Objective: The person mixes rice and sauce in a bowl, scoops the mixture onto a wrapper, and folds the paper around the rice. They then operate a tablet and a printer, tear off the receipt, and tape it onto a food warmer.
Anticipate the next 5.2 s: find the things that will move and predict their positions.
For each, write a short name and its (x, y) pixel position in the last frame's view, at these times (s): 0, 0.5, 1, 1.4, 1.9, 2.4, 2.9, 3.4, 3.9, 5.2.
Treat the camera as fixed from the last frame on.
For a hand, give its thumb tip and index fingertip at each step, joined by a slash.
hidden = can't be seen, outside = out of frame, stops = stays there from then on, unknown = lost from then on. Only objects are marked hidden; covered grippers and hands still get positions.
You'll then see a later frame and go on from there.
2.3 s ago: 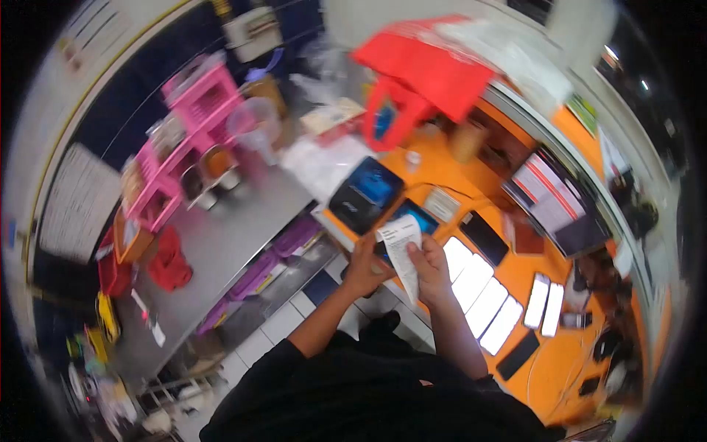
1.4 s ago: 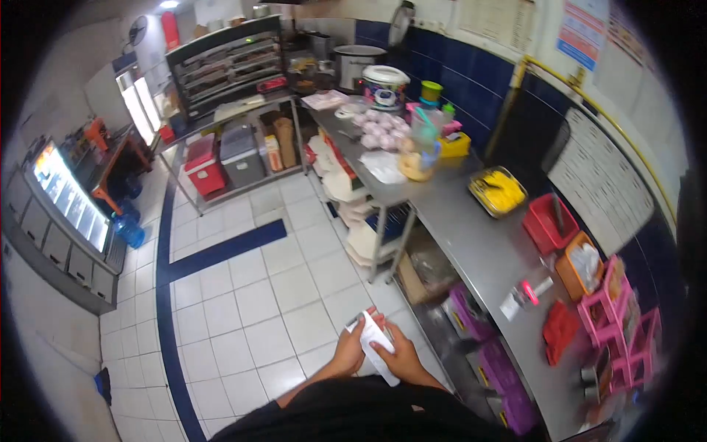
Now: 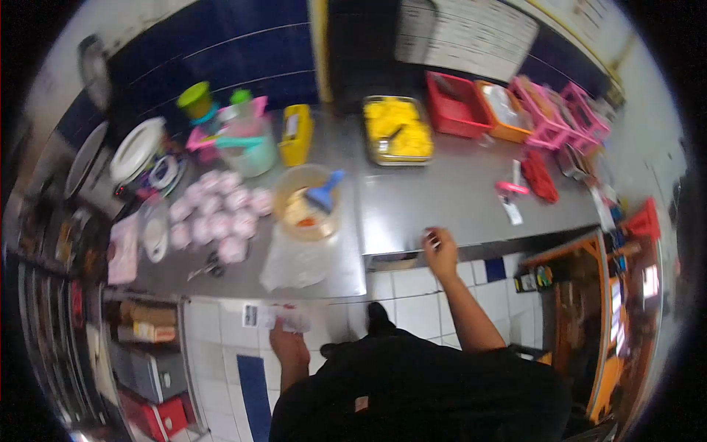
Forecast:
long white receipt: (276, 317) (333, 287) (264, 349) outside hidden hidden hidden hidden hidden hidden
short white receipt: (511, 211) (465, 202) (358, 186) (210, 175) (78, 288) hidden hidden hidden hidden hidden
left hand: (279, 314)/(280, 304) (336, 284)/(329, 281) (253, 348)/(235, 355) outside unknown
right hand: (425, 236)/(427, 229) (503, 205)/(499, 209) (450, 117)/(454, 118) (204, 182)/(218, 154) (71, 285)/(66, 275) unknown

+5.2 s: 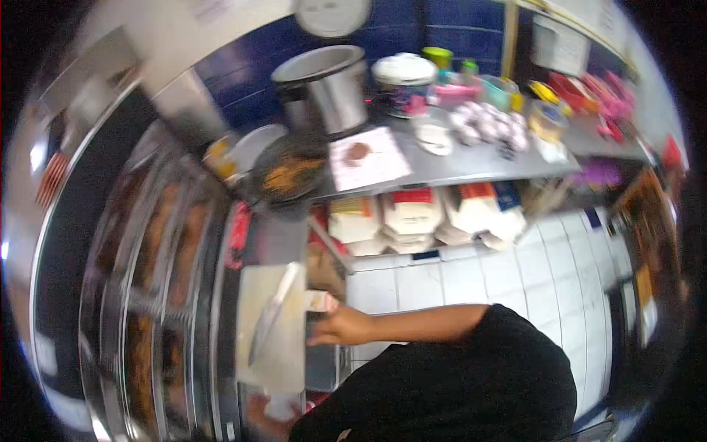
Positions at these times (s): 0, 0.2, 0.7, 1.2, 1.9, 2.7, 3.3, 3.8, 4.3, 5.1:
blue rice scoop: hidden (555, 109) (555, 109) (551, 112) (552, 121) (545, 119) (543, 116) (544, 122) (548, 114) (543, 123)
left hand: (296, 410)/(269, 399) (386, 321)/(374, 310) (508, 194)/(507, 183) (543, 138)/(543, 132) (552, 116)/(539, 115) stops
right hand: (311, 341)/(322, 335) (461, 291)/(466, 302) (562, 129)/(564, 123) (561, 104)/(559, 97) (563, 116)/(562, 117) (557, 112)/(556, 114) (555, 109)/(553, 108) (555, 115)/(554, 116) (559, 104)/(558, 105) (556, 119)/(555, 119)

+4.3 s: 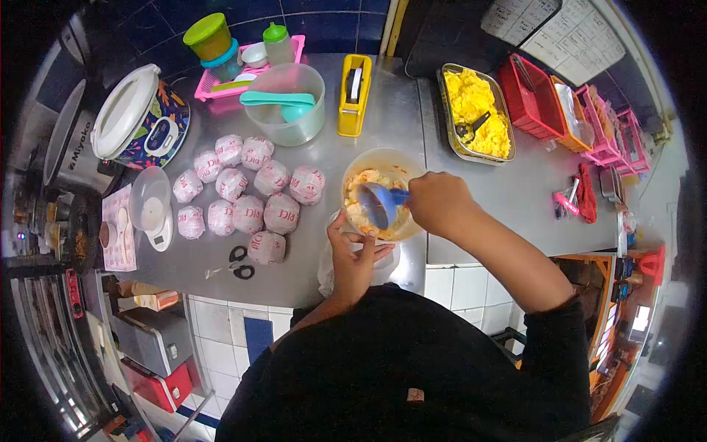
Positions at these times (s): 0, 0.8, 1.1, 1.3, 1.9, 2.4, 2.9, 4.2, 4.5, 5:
blue rice scoop: (381, 202) (368, 208) (366, 188) (369, 180) (361, 201) (361, 207) (365, 210) (365, 209) (380, 186) (369, 204)
portion of rice mixed with sauce: (367, 193) (358, 188) (357, 205) (363, 205) (381, 216) (352, 207) (353, 206) (352, 211) (356, 199) (353, 206)
right hand: (417, 199)/(419, 194) (391, 227)/(397, 218) (405, 210)/(412, 202) (409, 198)/(415, 187) (395, 198)/(371, 197) (387, 223)/(388, 216) (405, 207)/(408, 204) (392, 215)/(400, 212) (398, 203)/(406, 199) (398, 208)/(404, 205)

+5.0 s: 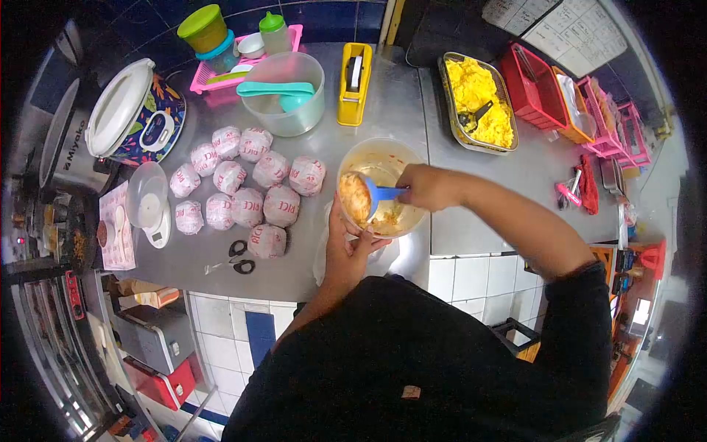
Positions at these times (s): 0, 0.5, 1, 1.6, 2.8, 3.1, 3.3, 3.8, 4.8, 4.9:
blue rice scoop: (372, 194) (375, 203) (376, 183) (371, 202) (340, 266) (355, 258) (365, 264) (320, 267) (307, 281) (330, 272)
white wrapping paper: (376, 256) (376, 256) (376, 256) (376, 256) (376, 256) (324, 263) (321, 265) (312, 276) (312, 286) (314, 281)
portion of rice mixed with sauce: (355, 197) (359, 214) (359, 180) (350, 206) (328, 236) (344, 232) (349, 237) (345, 242) (337, 252) (337, 252)
left hand: (369, 228)/(337, 194) (368, 225)/(336, 191) (372, 228)/(339, 194) (373, 228)/(341, 194) (343, 288)/(319, 249) (333, 294)/(306, 249) (327, 297)/(302, 249) (304, 304)/(303, 286) (291, 292)/(297, 286) (290, 291)/(298, 285)
right hand: (402, 199)/(408, 195) (405, 221)/(407, 216) (405, 194)/(410, 204) (395, 221)/(400, 216) (358, 286)/(347, 272) (369, 272)/(370, 254) (372, 274)/(377, 256) (348, 292)/(339, 268) (359, 301)/(363, 282) (384, 295)/(398, 274)

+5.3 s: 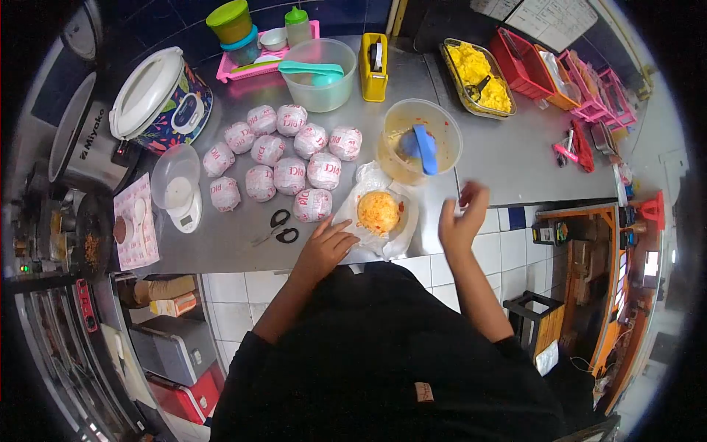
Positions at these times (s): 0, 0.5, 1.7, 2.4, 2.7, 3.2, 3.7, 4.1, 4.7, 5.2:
translucent plastic mixing bowl: (420, 139) (420, 139) (420, 139) (410, 137) (411, 122) stops
white wrapping paper: (377, 219) (386, 218) (391, 214) (396, 217) (400, 214) (386, 220) (396, 223) (400, 229) stops
portion of rice mixed with sauce: (378, 211) (378, 211) (385, 226) (386, 230) (385, 226) (387, 229) (388, 232) (386, 237) stops
left hand: (348, 247)/(355, 238) (345, 242)/(350, 234) (368, 232)/(363, 226) (389, 246)/(385, 241) (387, 236)/(382, 231) (386, 233)/(381, 227) (377, 242)/(382, 232) (359, 245)/(363, 233) (370, 213)/(368, 206) (369, 245)/(366, 237)
right hand: (455, 195)/(465, 177) (420, 252)/(411, 242) (412, 222)/(413, 208) (416, 204)/(408, 196) (406, 193)/(401, 177) (404, 229)/(400, 226) (408, 253)/(403, 247) (423, 252)/(421, 244) (421, 222)/(419, 211) (416, 252)/(414, 235)

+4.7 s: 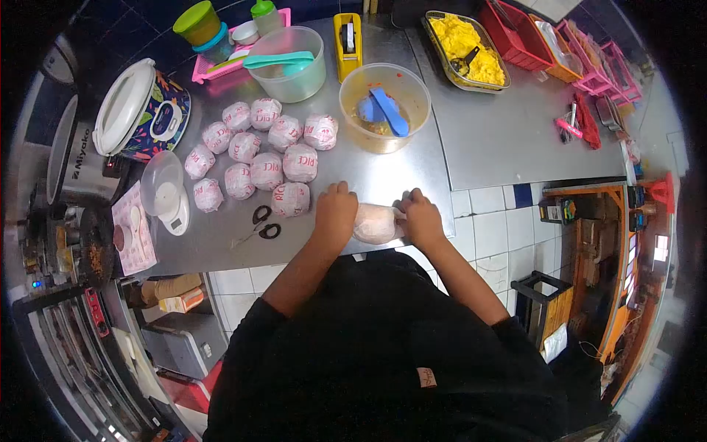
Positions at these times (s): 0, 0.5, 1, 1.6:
white wrapping paper: (376, 223) (372, 227) (365, 200) (358, 194)
portion of rice mixed with sauce: (376, 223) (372, 227) (365, 200) (358, 194)
left hand: (349, 204)/(346, 197) (351, 237)/(347, 229) (338, 202)/(352, 202) (327, 172)/(355, 164)
right hand: (406, 210)/(403, 199) (401, 242)/(397, 225) (393, 211)/(385, 194) (385, 197)/(371, 180)

